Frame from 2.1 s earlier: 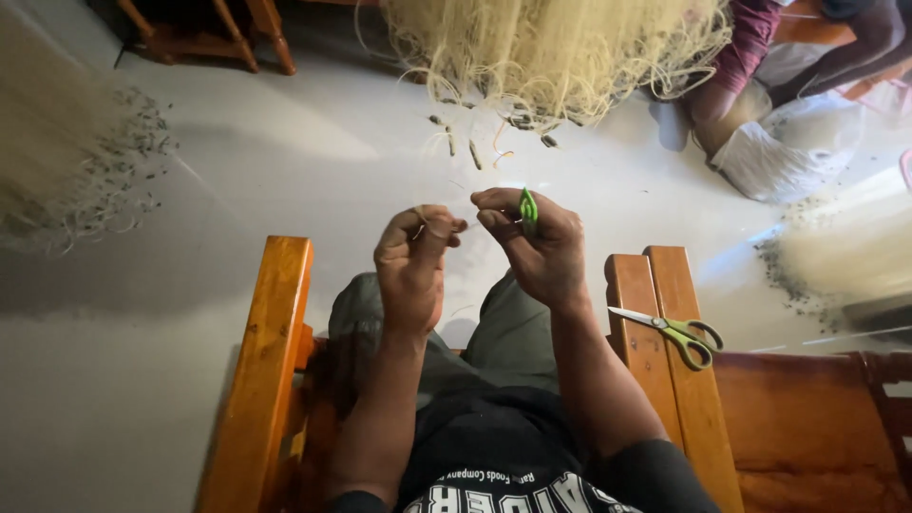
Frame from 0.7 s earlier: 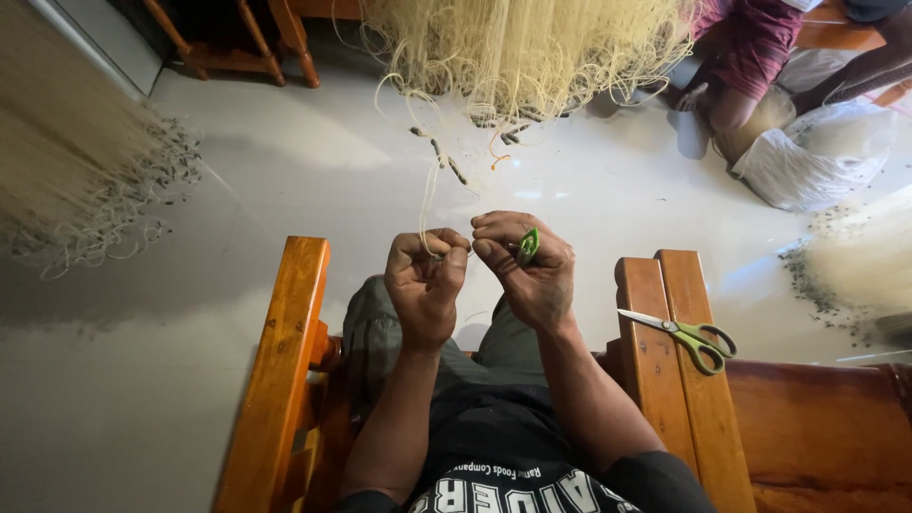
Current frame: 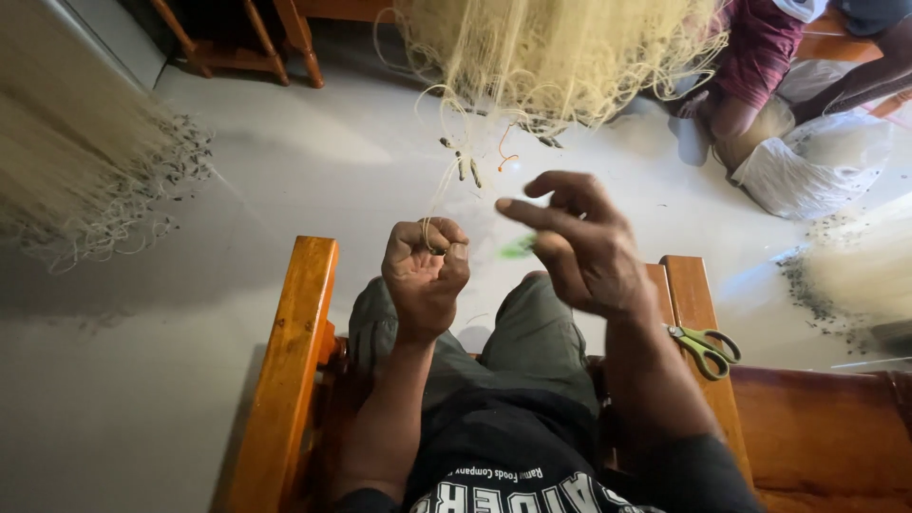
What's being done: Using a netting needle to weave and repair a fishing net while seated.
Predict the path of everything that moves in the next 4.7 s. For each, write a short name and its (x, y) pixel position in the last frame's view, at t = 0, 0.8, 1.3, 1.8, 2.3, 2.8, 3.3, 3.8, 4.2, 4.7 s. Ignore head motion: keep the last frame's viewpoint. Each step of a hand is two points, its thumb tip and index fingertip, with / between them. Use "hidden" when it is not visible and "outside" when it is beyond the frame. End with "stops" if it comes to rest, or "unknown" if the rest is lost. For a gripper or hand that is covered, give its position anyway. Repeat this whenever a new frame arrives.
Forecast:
green netting needle: (519, 248) (432, 258) (441, 369) (492, 243) (509, 274) (544, 272) (500, 256) (494, 316) (526, 213) (468, 209)
weighted edge cord of a pale fishing net: (426, 232) (427, 217) (421, 216) (428, 218) (439, 215) (428, 209) (442, 223) (437, 217) (411, 201) (430, 200)
left hand: (465, 245)/(443, 249) (469, 256)/(435, 244) (454, 238)/(434, 236) (469, 243)/(442, 240) (475, 232)/(455, 232) (465, 226)/(443, 227) (476, 240)/(453, 241) (473, 245)/(444, 239) (423, 209)/(417, 229) (432, 214)/(427, 219)
right hand: (540, 243)/(503, 205) (446, 268)/(427, 264) (453, 373)/(433, 365) (500, 251)/(498, 234) (499, 302)/(495, 278) (519, 281)/(512, 260) (490, 253)/(493, 278) (517, 322)/(477, 303) (484, 214)/(481, 210) (453, 221)/(457, 194)

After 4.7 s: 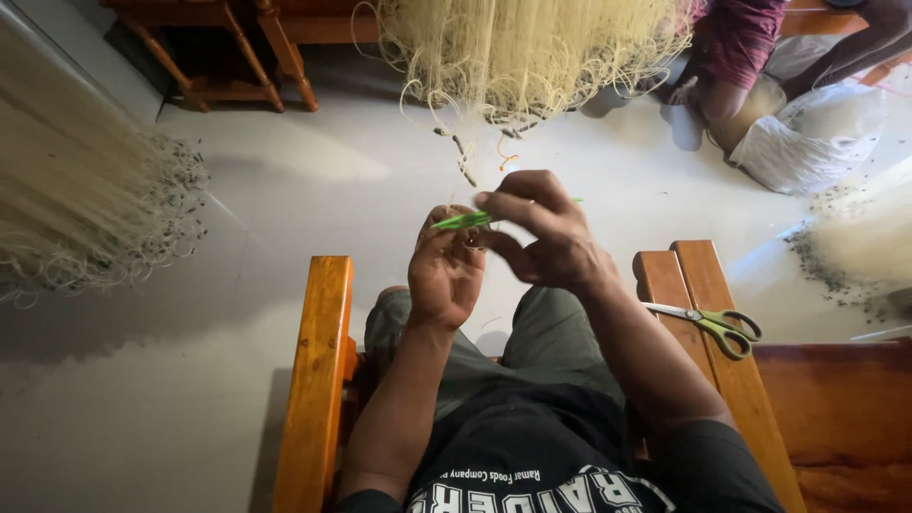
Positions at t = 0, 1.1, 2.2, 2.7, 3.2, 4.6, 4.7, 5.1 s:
green netting needle: (492, 215) (525, 295) (564, 217) (490, 231) (686, 294) (590, 244) (597, 228) (603, 250)
weighted edge cord of a pale fishing net: (450, 209) (436, 215) (442, 218) (469, 215) (455, 214) (544, 251) (548, 252) (536, 241)
left hand: (453, 223)/(449, 229) (441, 220)/(444, 236) (449, 221)/(450, 249) (468, 228)/(468, 242) (452, 216)/(462, 237) (570, 322)/(558, 263) (568, 329)/(563, 266) (562, 314)/(554, 256)
right hand: (477, 228)/(480, 201) (505, 304)/(498, 291) (519, 233)/(511, 214) (479, 248)/(488, 212) (682, 309)/(646, 288) (595, 266)/(620, 234) (587, 245)/(599, 224) (591, 256)/(612, 230)

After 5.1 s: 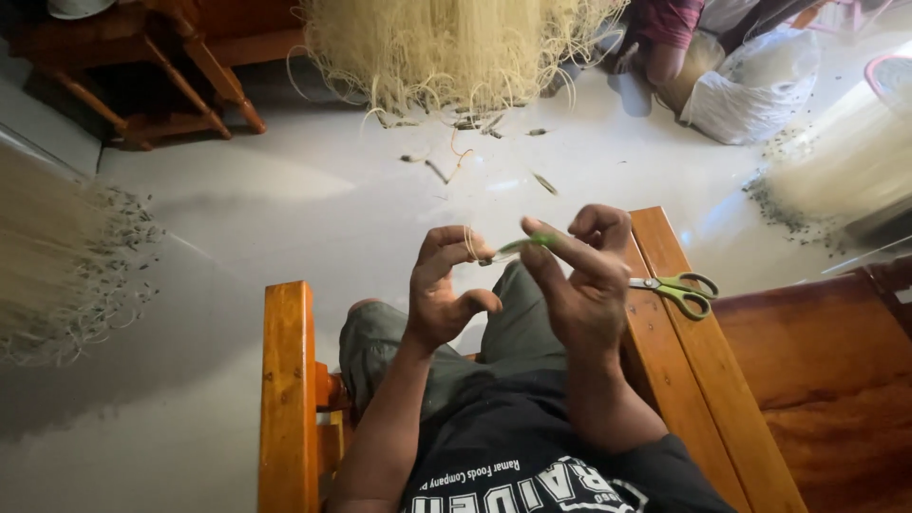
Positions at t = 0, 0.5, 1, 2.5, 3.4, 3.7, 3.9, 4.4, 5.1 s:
green netting needle: (530, 241) (524, 387) (476, 313) (511, 320) (502, 319) (520, 333) (527, 317) (485, 258) (491, 228)
weighted edge cord of a pale fishing net: (469, 241) (464, 238) (434, 241) (415, 239) (411, 242) (414, 245) (426, 252) (406, 246) (423, 252)
left hand: (504, 310)/(490, 253) (496, 266)/(479, 242) (469, 278)/(460, 253) (444, 260)/(447, 250) (434, 258)/(435, 249) (443, 261)/(441, 255) (465, 271)/(453, 260) (425, 263)/(423, 250) (436, 271)/(437, 253)
right hand: (520, 249)/(535, 219) (515, 377)/(509, 366) (477, 312)/(466, 299) (505, 312)/(494, 284) (477, 328)/(465, 322) (482, 327)/(472, 323) (485, 314)/(470, 310) (484, 264)/(460, 244) (463, 239)/(467, 234)

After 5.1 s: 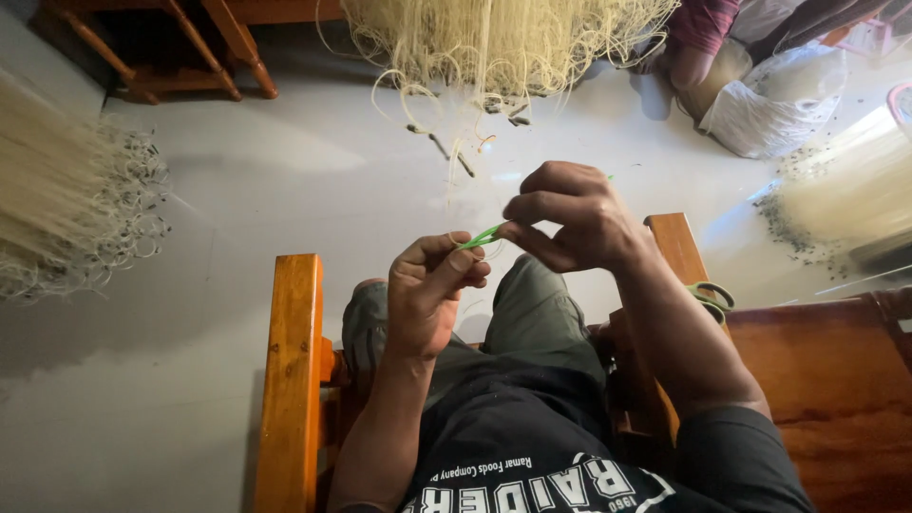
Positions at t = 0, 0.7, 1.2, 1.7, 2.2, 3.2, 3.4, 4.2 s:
green netting needle: (530, 217) (644, 279) (514, 290) (514, 297) (504, 227) (660, 340) (542, 410) (474, 242)
weighted edge cord of a pale fishing net: (452, 235) (451, 195) (426, 202) (410, 215) (404, 217) (432, 201) (428, 204) (421, 214)
left hand: (464, 255)/(466, 237) (475, 206)/(468, 199) (449, 220)/(441, 213) (427, 245)/(420, 239) (434, 248)/(420, 236) (455, 217)/(443, 216) (467, 226)/(442, 217) (435, 231)/(436, 230)
right hand: (501, 225)/(505, 220) (531, 287)/(526, 276) (489, 297)/(472, 292) (487, 305)/(470, 305) (507, 228)/(505, 211) (619, 269)/(635, 286) (538, 414)/(528, 389) (484, 247)/(477, 235)

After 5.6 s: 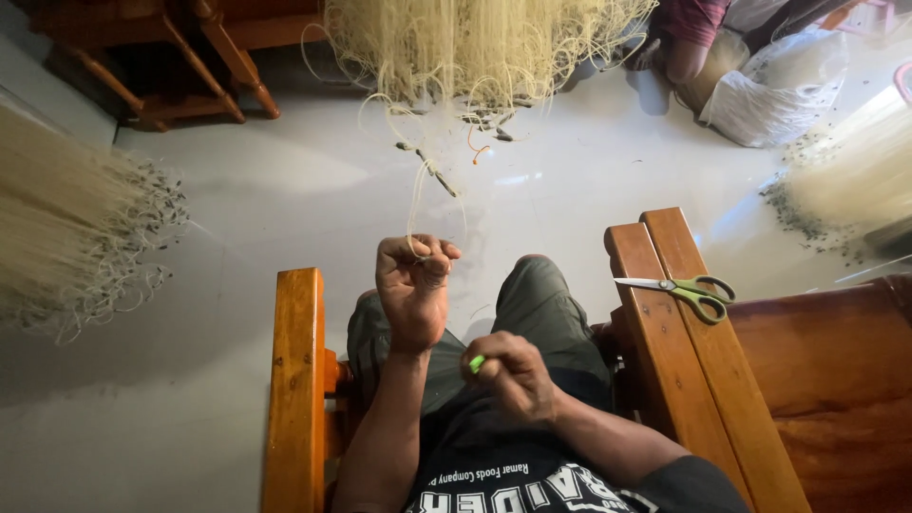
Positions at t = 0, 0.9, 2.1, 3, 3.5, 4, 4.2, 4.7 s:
green netting needle: (477, 363) (497, 409) (568, 298) (662, 332) (556, 202) (491, 208) (459, 230) (489, 431)
weighted edge cord of a pale fishing net: (410, 239) (393, 221) (428, 207) (412, 209) (389, 206) (409, 219) (428, 214) (409, 217)
left hand: (442, 260)/(424, 257) (434, 245)/(429, 230) (454, 215)/(457, 222) (461, 219)/(442, 229) (408, 209)/(414, 225) (425, 223)/(430, 234) (454, 231)/(447, 231) (433, 229)/(433, 240)
right hand: (487, 366)/(469, 367) (470, 459)/(462, 454) (542, 293)/(542, 301) (658, 374)/(695, 366) (518, 224)/(498, 225) (464, 234)/(460, 198) (452, 247)/(449, 235) (500, 430)/(466, 417)

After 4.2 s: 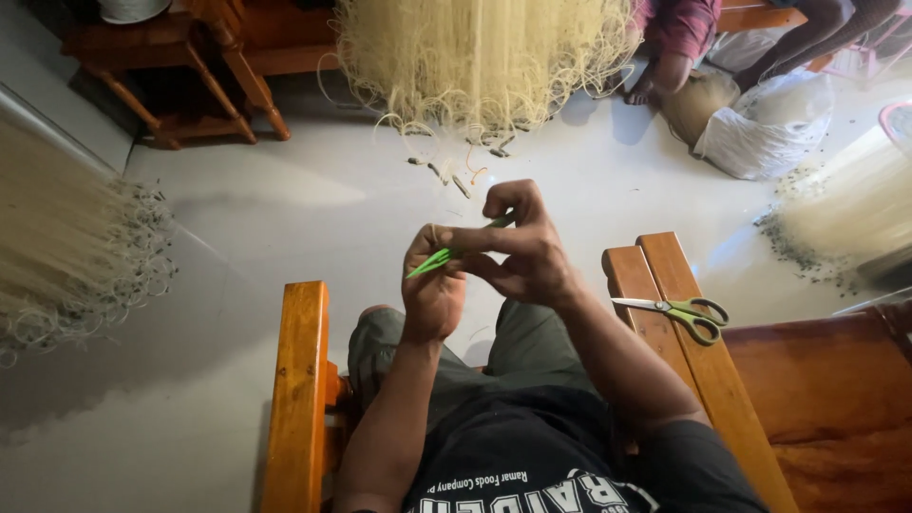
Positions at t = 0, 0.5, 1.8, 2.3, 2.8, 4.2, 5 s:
green netting needle: (463, 245) (488, 433) (459, 287) (308, 295) (275, 284) (468, 312) (447, 269)
green-handled scissors: (673, 309) (673, 309) (673, 309) (673, 308) (664, 303) (527, 249) (654, 296)
weighted edge cord of a pale fishing net: (433, 231) (416, 233) (405, 235) (246, 205) (198, 205) (419, 240) (393, 225)
left hand: (457, 248)/(451, 247) (438, 245)/(438, 255) (416, 250)/(434, 256) (245, 231)/(270, 236) (209, 221)/(234, 231) (430, 256)/(447, 263) (411, 235)/(422, 235)
right hand: (456, 260)/(453, 249) (498, 431)/(466, 420) (516, 294)/(526, 269) (684, 328)/(687, 306) (676, 322)/(677, 321) (546, 249)/(532, 227) (666, 312)/(655, 294)

